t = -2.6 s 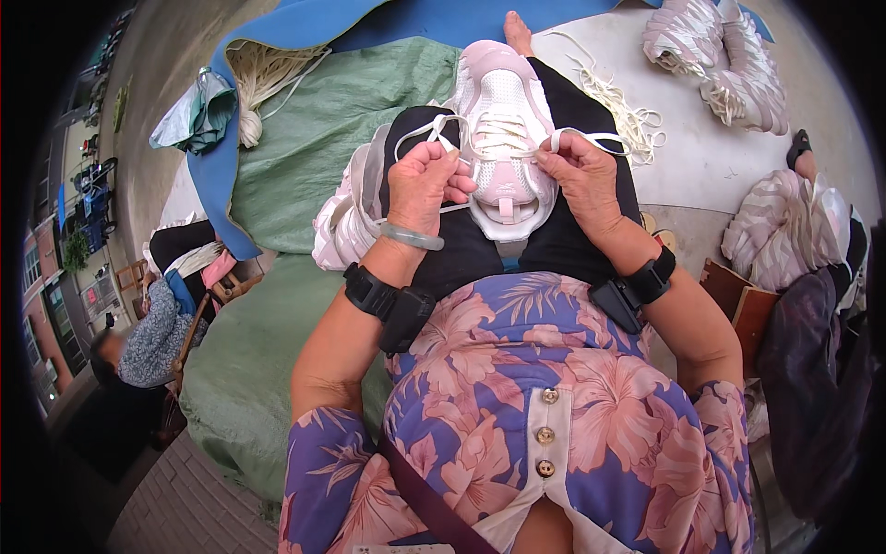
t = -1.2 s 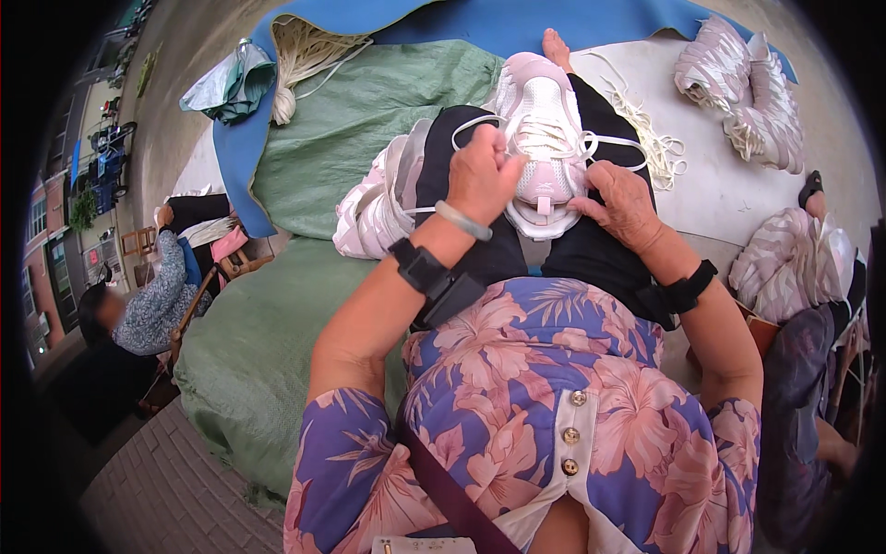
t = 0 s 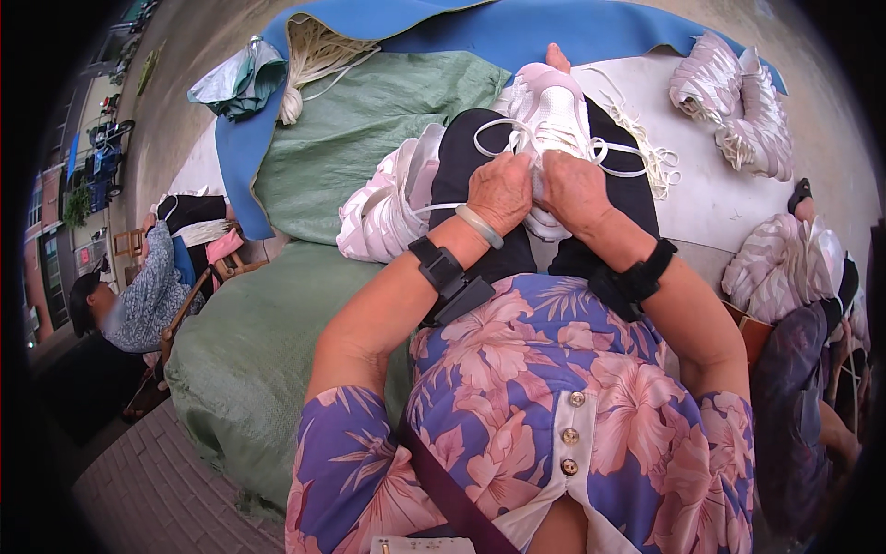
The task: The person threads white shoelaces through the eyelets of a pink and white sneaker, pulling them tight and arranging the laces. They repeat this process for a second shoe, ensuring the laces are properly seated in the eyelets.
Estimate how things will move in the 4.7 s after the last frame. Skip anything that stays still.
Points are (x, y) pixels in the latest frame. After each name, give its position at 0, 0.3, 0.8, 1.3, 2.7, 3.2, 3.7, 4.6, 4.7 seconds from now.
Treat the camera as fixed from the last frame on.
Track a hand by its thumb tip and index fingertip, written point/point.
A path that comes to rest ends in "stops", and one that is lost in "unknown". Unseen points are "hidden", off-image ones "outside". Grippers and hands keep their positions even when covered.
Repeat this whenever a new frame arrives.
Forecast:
pink and white sneaker upper: (554, 136) (555, 149) (550, 149) (550, 150) (550, 147) (539, 137) (544, 131) (544, 151) (545, 151)
white shoelace: (556, 141) (558, 148) (551, 149) (546, 154) (562, 154) (555, 148) (560, 148) (541, 162) (542, 162)
left hand: (529, 174)/(527, 166) (531, 177)/(527, 167) (501, 149)/(497, 139) (519, 145)/(513, 168) (540, 170)/(538, 166) (541, 175)/(540, 165) (552, 169)/(550, 163) (453, 188)/(449, 171) (467, 186)/(465, 170)
right hand: (545, 177)/(550, 172) (674, 244)/(680, 244) (645, 231)/(646, 212) (601, 226)/(603, 214) (594, 204)/(600, 186) (560, 180)/(574, 167) (563, 182)/(569, 169) (579, 162)/(582, 165) (579, 161)/(580, 166)

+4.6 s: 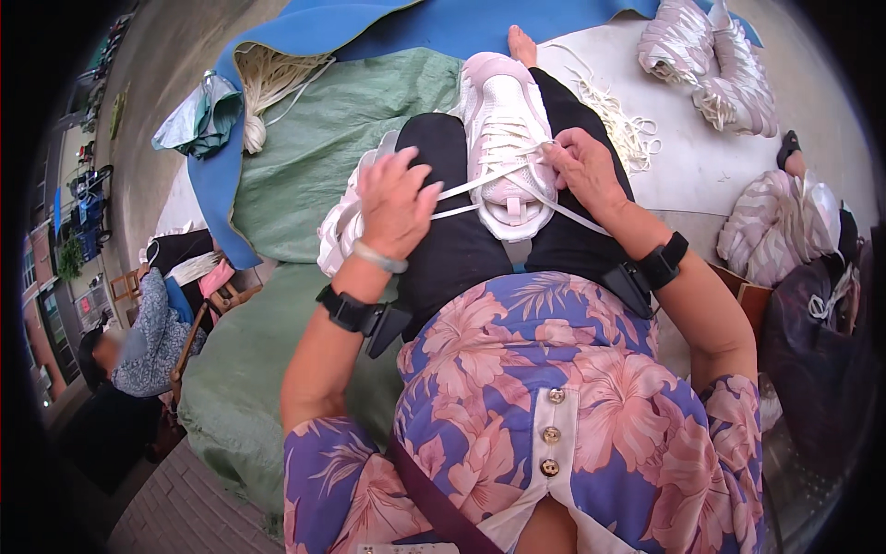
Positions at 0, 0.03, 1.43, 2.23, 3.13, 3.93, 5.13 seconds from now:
left hand: (422, 193)/(416, 177) (436, 189)/(431, 173) (387, 223)/(389, 213) (567, 343)/(561, 337) (281, 235)/(280, 233) (371, 169)/(373, 186) (467, 169)/(469, 173)
right hand: (547, 147)/(552, 148) (546, 146)/(550, 150) (597, 219)/(597, 205) (532, 233)/(528, 229) (708, 213)/(696, 209) (634, 167)/(627, 168) (545, 179)/(551, 175)

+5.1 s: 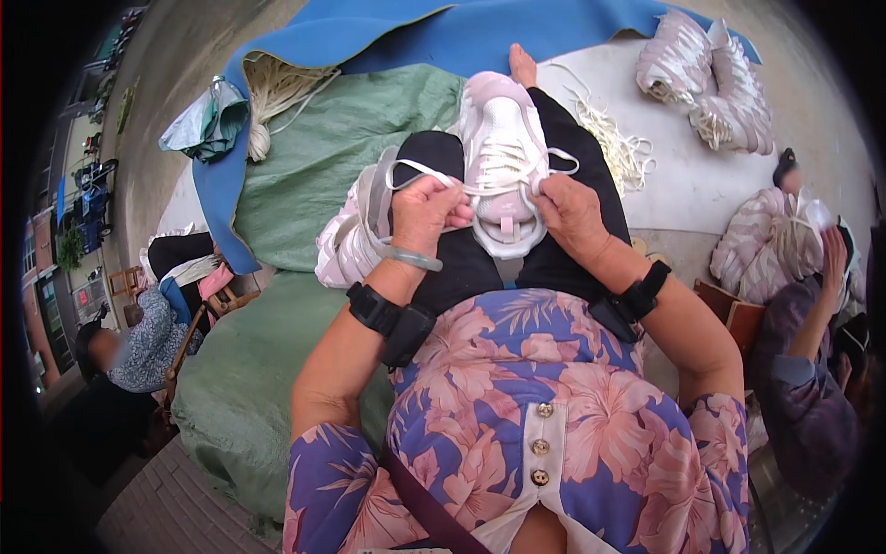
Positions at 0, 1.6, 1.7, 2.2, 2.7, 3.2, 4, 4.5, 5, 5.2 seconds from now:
left hand: (461, 188)/(464, 192) (473, 176)/(470, 189) (480, 174)/(475, 185) (479, 175)/(478, 186) (486, 178)/(481, 185) (510, 199)/(511, 196) (502, 200)/(504, 204) (386, 225)/(386, 226) (372, 214)/(378, 216) (353, 223)/(357, 228)
right hand: (537, 199)/(542, 195) (498, 214)/(495, 223) (502, 201)/(497, 210) (503, 195)/(499, 194) (502, 195)/(500, 197) (607, 240)/(613, 243) (525, 218)/(526, 193) (572, 194)/(568, 188) (640, 177)/(637, 169) (622, 172)/(618, 162)

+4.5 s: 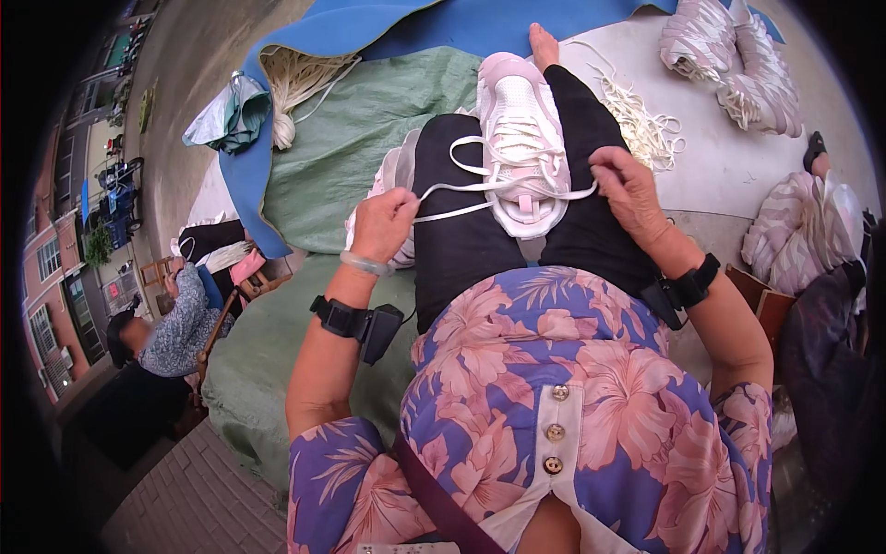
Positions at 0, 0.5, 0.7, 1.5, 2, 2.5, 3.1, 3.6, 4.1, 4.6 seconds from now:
white shoelace: (522, 157) (503, 157) (463, 164) (448, 168) stops
pink and white sneaker upper: (400, 166) (400, 166) (400, 166) (397, 190) (242, 254) (374, 170) (487, 153) (488, 146) (520, 144) (523, 153)
pink and white sneaker upper: hidden hidden hidden hidden (348, 248) (305, 230) (387, 200) (423, 160) (441, 188) (453, 199)
left hand: (413, 202)/(414, 204) (399, 192)/(405, 195) (382, 203)/(386, 208) (399, 205)/(395, 205) (278, 237)/(278, 255) (404, 161)/(381, 188) (381, 217)/(373, 226) (390, 164)/(394, 156) (425, 215)/(405, 190) (426, 219)/(418, 204)
right hand: (598, 168)/(594, 162) (666, 152)/(664, 144) (648, 146)/(643, 136) (598, 160)/(603, 150) (581, 154)/(579, 137) (406, 243)/(400, 218) (519, 214)/(503, 164) (514, 238)/(499, 179) (514, 251)/(515, 205) (522, 267)/(511, 211)

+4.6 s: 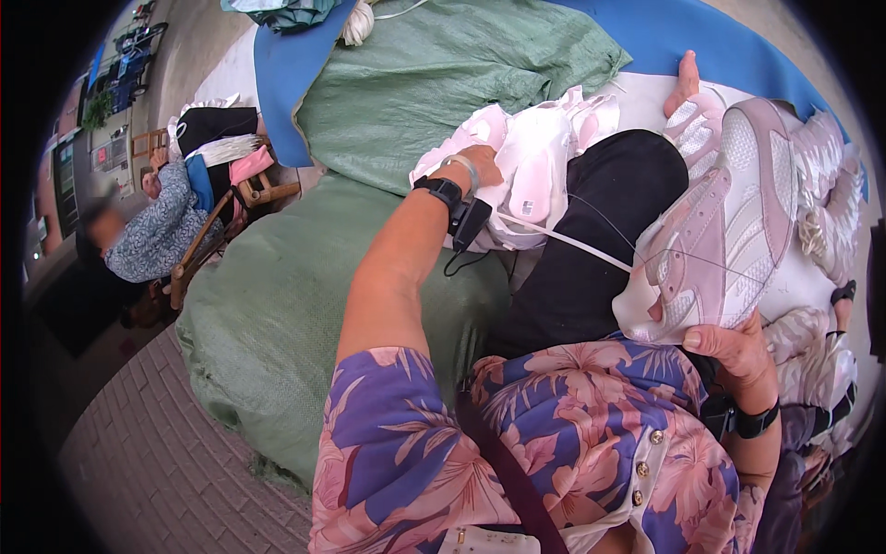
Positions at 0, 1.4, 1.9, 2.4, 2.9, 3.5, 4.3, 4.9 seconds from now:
pink and white sneaker upper: (716, 229) (696, 214) (699, 225) (705, 218) (709, 225) (653, 199) (713, 237) (680, 220)
pink and white sneaker upper: (533, 173) (487, 157) (457, 159) (512, 172) (502, 172) (513, 249) (522, 213) (522, 213)
left hand: (499, 183)/(489, 161) (465, 170)/(456, 178) (436, 174)/(456, 174) (502, 175)/(492, 153) (581, 215)/(606, 200) (474, 61)/(453, 100) (604, 159)/(598, 152) (598, 227)/(581, 224)
right hand: (688, 345)/(678, 272) (712, 291)/(702, 233) (714, 306)/(705, 229) (723, 300)/(709, 229) (720, 300)/(710, 225) (619, 268)/(616, 225) (714, 337)/(695, 267) (699, 316)/(687, 270)

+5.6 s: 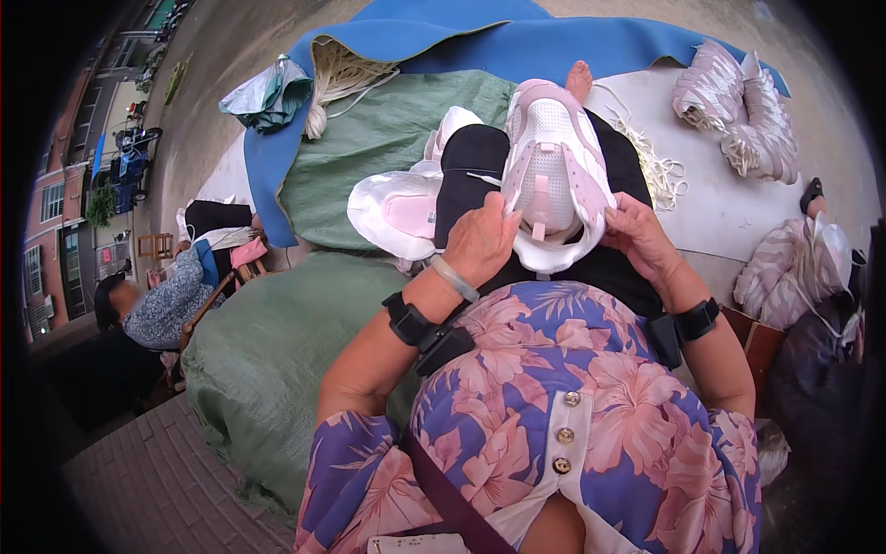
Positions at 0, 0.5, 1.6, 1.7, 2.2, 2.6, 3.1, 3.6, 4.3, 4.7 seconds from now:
pink and white sneaker upper: (552, 177) (531, 154) (538, 169) (538, 168) (534, 163) (545, 164) (547, 169) (560, 182) (581, 155) (581, 155)
left hand: (519, 215)/(498, 216) (500, 146)/(485, 154) (505, 186)/(494, 193) (507, 182)/(495, 190) (527, 188)/(518, 195) (529, 190)/(518, 185) (521, 202)/(516, 179) (524, 219)/(516, 197) (482, 221)/(486, 217) (512, 192)/(518, 185)
right hand: (606, 208)/(598, 205) (562, 133)/(552, 146) (595, 180)/(590, 171) (592, 180)/(589, 172) (563, 181)/(571, 152) (572, 182)/(578, 156) (566, 203)/(577, 163) (620, 173)/(623, 158) (632, 218)/(631, 212) (670, 168)/(666, 163)

